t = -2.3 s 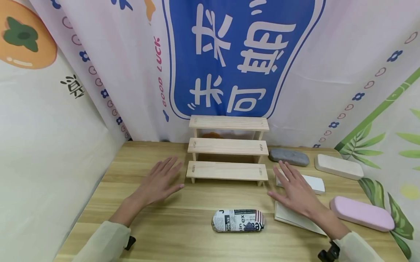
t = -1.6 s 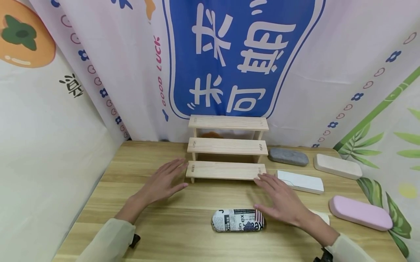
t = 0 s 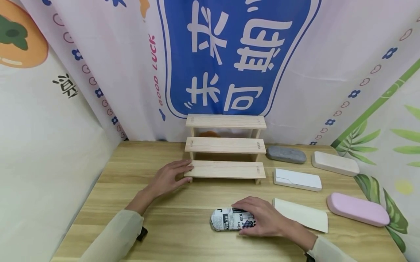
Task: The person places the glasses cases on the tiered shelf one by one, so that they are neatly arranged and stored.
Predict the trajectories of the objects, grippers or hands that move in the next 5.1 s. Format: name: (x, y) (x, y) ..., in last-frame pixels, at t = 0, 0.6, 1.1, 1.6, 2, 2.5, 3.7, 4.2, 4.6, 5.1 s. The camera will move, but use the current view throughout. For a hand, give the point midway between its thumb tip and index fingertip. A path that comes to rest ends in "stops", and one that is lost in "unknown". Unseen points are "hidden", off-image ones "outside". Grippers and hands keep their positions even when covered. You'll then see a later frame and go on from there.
newspaper-print glasses case: (236, 219) (236, 219) (237, 219) (238, 216) (239, 209) (238, 195) (233, 162) (230, 150) (228, 140) (224, 132)
right hand: (230, 219) (229, 219) (230, 218) (232, 214) (232, 207) (232, 195) (228, 162) (224, 150) (222, 141) (218, 133)

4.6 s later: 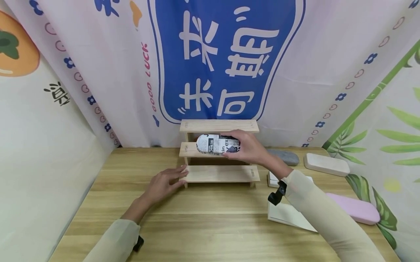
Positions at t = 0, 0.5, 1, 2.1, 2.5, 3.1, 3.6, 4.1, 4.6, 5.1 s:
newspaper-print glasses case: (221, 144) (218, 136) (214, 131) (208, 127) (203, 126) (199, 123) stops
right hand: (216, 145) (212, 137) (209, 131) (202, 126) (197, 125) (194, 123) stops

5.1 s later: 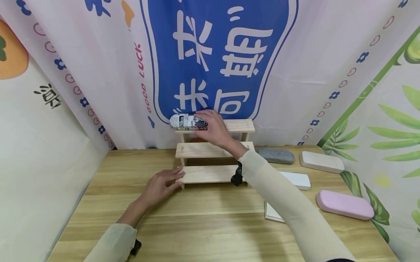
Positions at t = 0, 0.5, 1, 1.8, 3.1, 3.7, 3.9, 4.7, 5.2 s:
cream rectangular glasses case: (274, 213) (274, 213) (274, 213) (274, 213) (274, 213) (274, 213) (274, 213) (274, 213) (288, 208)
right hand: (187, 124) (196, 128) (206, 137) (226, 155) (259, 187) (267, 198) (269, 201) (276, 210) (279, 211)

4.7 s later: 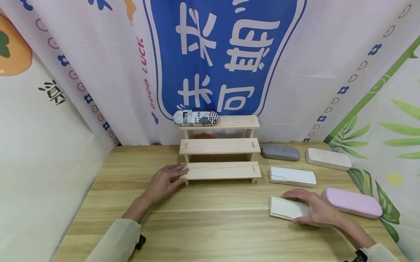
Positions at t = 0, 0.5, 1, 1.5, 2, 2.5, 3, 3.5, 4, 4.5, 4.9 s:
cream rectangular glasses case: (297, 211) (296, 211) (296, 211) (296, 210) (294, 206) (292, 199) (290, 192) (289, 182) (286, 170) (281, 161) (276, 154)
right hand: (280, 208) (284, 209) (285, 210) (285, 209) (283, 204) (281, 198) (280, 191) (280, 182) (278, 170) (272, 161) (268, 155)

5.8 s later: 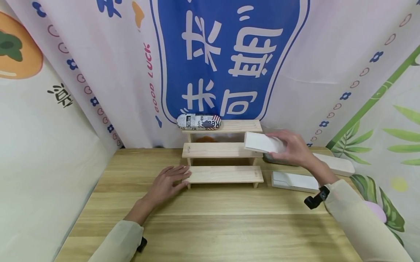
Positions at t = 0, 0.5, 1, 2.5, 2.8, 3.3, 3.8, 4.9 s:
cream rectangular glasses case: (268, 144) (263, 137) (257, 132) (249, 125) (248, 124) (246, 123) stops
right hand: (262, 145) (257, 138) (252, 133) (242, 126) (242, 125) (240, 124) stops

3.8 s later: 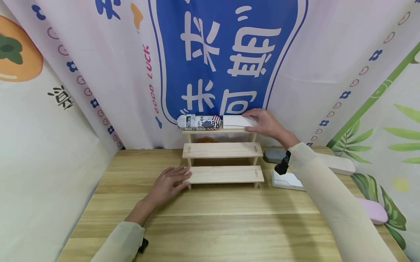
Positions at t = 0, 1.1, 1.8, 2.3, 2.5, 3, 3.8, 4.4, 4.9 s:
right hand: (238, 123) (237, 123) (245, 126) (250, 131) (254, 132) (263, 139) (273, 153) (279, 164) (281, 171)

